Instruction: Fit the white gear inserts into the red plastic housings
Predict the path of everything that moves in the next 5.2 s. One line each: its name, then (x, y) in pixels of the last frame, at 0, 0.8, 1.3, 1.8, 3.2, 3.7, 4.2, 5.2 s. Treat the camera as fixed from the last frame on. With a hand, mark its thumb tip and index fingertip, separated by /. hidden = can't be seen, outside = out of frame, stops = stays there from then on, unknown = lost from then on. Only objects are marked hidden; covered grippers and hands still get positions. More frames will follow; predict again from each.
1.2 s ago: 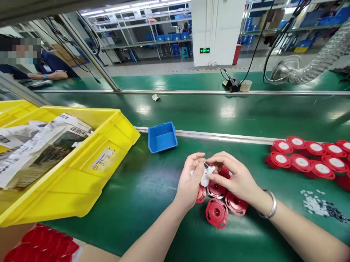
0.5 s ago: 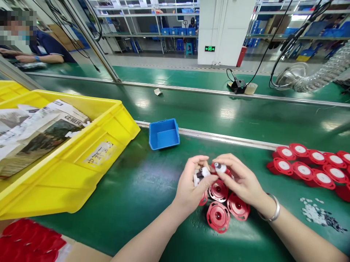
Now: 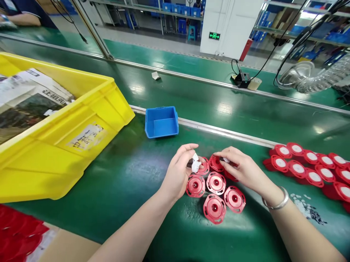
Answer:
bunch of white gear inserts: (195, 164) (194, 162) (201, 165) (198, 164) (195, 161) (197, 161) (199, 160) (207, 164)
white gear insert: (225, 160) (218, 158) hidden hidden (218, 160) stops
white gear insert: hidden hidden (212, 169) (212, 169) (235, 171) stops
left hand: (196, 151)/(196, 147) (198, 146)/(200, 150) (210, 163)/(211, 153) (209, 159)/(203, 159) (197, 150)/(198, 148) (197, 151)/(201, 147) (200, 154)/(203, 148) (217, 170)/(215, 151)
right hand: (223, 162)/(213, 156) (215, 165)/(211, 152) (209, 179)/(206, 165) (217, 175)/(214, 168) (220, 188)/(211, 183) (218, 186)/(209, 179) (217, 184)/(210, 176) (231, 182)/(229, 163)

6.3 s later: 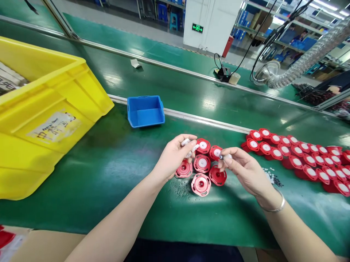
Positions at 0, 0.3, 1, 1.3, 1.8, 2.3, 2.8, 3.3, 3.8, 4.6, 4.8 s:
bunch of white gear inserts: (189, 148) (188, 150) (193, 148) (198, 151) (188, 144) (189, 139) (188, 149) (177, 134) (179, 137) hidden hidden
white gear insert: (226, 158) (225, 174) (218, 174) stops
white gear insert: hidden hidden hidden (209, 153) (213, 176) (205, 186) (200, 186) stops
white gear insert: hidden hidden hidden hidden hidden hidden (197, 146) (184, 166) (184, 166) (180, 167) (180, 167)
left hand: (199, 141)/(196, 140) (198, 142)/(196, 141) (197, 146)/(199, 138) (208, 158)/(208, 144) (193, 141)/(194, 133) (193, 144)/(194, 134) (196, 152)/(199, 138) (179, 132)/(178, 127) (179, 131)/(181, 128) (170, 126)/(173, 124) (170, 127)/(174, 125)
right hand: (226, 158)/(222, 156) (223, 176)/(216, 171) (220, 173)/(219, 155) (206, 160)/(205, 148) (208, 178)/(203, 174) (204, 191)/(194, 183) (199, 145)/(198, 143) (184, 169)/(176, 166) (184, 172)/(179, 164) (186, 149)/(178, 146) (186, 151)/(178, 148)

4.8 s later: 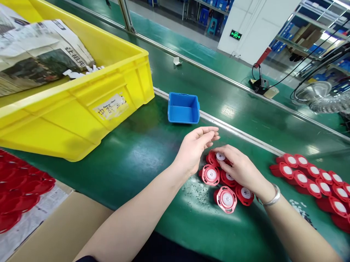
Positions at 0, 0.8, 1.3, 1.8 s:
white gear insert: hidden (230, 155) (240, 159) (243, 161)
white gear insert: (230, 175) (234, 179) (237, 181) hidden
white gear insert: (246, 193) hidden hidden (248, 186)
white gear insert: (227, 199) (228, 198) (230, 197) (231, 185)
red plastic housing: (226, 199) (225, 199) (226, 195) (226, 184)
red plastic housing: (245, 194) hidden hidden (251, 190)
red plastic housing: (214, 159) (207, 155) (207, 150) (210, 149)
red plastic housing: hidden (229, 156) (237, 159) (239, 162)
left hand: (214, 132)/(217, 130) (225, 213)/(229, 162) (226, 195)/(237, 163) (225, 189)/(233, 164)
right hand: (219, 158)/(212, 154) (226, 178)/(224, 161) (238, 184)/(242, 165) (238, 187)/(244, 164)

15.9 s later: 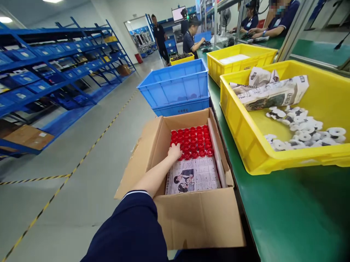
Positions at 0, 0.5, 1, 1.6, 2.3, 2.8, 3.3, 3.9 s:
bunch of red plastic housings: (178, 154) (178, 154) (178, 147) hidden outside outside outside outside
left hand: (184, 151)/(181, 147) (183, 152)/(179, 150) (181, 144)/(181, 144) unknown

